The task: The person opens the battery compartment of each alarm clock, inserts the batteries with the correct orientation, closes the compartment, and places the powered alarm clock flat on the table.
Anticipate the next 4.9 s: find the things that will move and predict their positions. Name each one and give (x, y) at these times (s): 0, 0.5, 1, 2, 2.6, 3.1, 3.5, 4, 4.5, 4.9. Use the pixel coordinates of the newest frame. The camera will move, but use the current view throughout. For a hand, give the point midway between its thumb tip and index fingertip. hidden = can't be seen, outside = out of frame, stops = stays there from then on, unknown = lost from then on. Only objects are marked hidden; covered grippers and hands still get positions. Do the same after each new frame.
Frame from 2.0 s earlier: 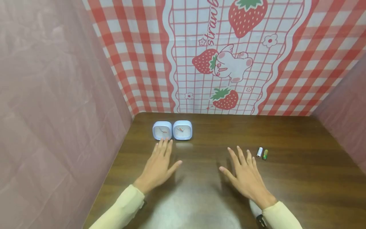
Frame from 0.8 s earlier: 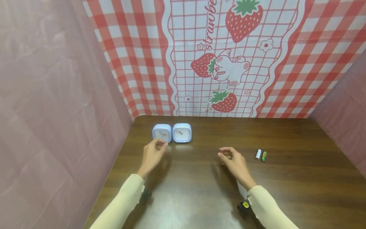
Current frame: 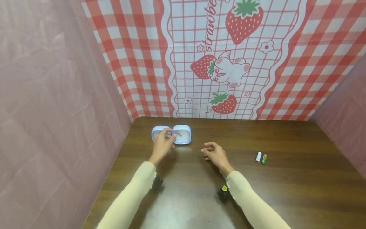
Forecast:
light blue square alarm clock: (182, 135) (182, 135) (182, 135) (182, 136) (183, 140) (186, 141) (191, 146) (199, 151) (207, 158) (215, 165)
left hand: (178, 133) (176, 133) (172, 132) (178, 131) (180, 134) (182, 136) (186, 140) (195, 145) (203, 151) (210, 157)
right hand: (206, 147) (201, 144) (196, 142) (193, 137) (195, 141) (197, 142) (202, 146) (211, 151) (219, 159) (226, 167)

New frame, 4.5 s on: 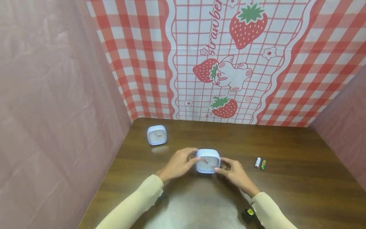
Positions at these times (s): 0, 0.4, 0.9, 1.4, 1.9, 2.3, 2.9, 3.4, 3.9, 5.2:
light blue square alarm clock: (208, 162) (215, 169) (216, 174) (216, 174) (216, 174) (214, 169) (218, 171) (217, 172) (218, 172) (214, 177)
left hand: (203, 154) (210, 161) (212, 165) (212, 166) (211, 166) (208, 166) (211, 169) (210, 168) (212, 171) (213, 175)
right hand: (219, 163) (225, 171) (228, 177) (227, 177) (228, 178) (229, 176) (228, 173) (232, 168) (230, 168) (226, 175)

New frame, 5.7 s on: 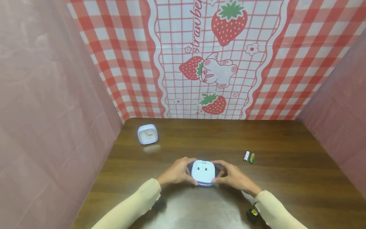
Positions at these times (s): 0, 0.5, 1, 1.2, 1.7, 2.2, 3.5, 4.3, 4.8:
right hand: (215, 171) (218, 171) (214, 170) (214, 170) (217, 171) (215, 172) (215, 171) (206, 178) (206, 179)

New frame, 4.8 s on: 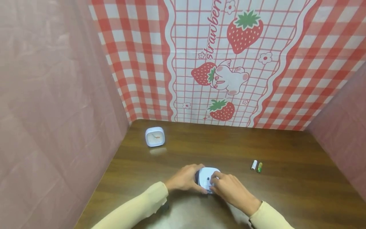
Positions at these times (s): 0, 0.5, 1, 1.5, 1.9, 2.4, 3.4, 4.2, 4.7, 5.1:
light blue battery compartment cover: (208, 184) (208, 184) (207, 184) (207, 183) (208, 183) (207, 183) (209, 182) (212, 179) (215, 178) (216, 178)
right hand: (214, 185) (215, 188) (214, 187) (214, 185) (212, 184) (213, 183) (214, 181) (220, 179) (222, 178) (223, 178)

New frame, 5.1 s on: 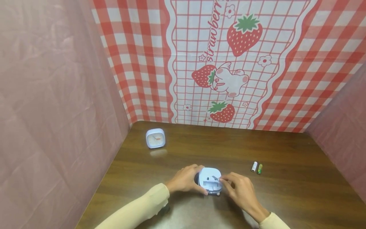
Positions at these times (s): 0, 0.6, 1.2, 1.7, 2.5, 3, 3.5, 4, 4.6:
light blue battery compartment cover: (217, 179) (221, 179) (226, 178) (229, 180) (235, 183) (238, 185) (239, 192) (244, 195) (247, 195)
right hand: (223, 180) (227, 180) (232, 179) (235, 180) (240, 180) (243, 182) (244, 188) (247, 190) (250, 190)

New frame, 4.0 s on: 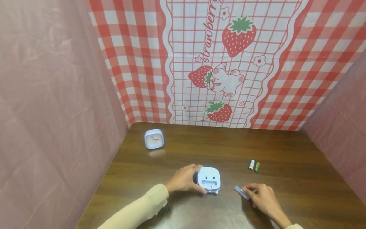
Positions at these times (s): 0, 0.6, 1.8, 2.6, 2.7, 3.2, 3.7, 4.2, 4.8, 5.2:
green and gold battery: (257, 167) (257, 167) (257, 167) (257, 167) (257, 167) (257, 167) (257, 164) (258, 164) (263, 166) (266, 169)
right hand: (245, 188) (248, 188) (251, 186) (259, 170) (260, 169) (262, 167) (261, 167) (259, 163) (264, 165) (267, 164)

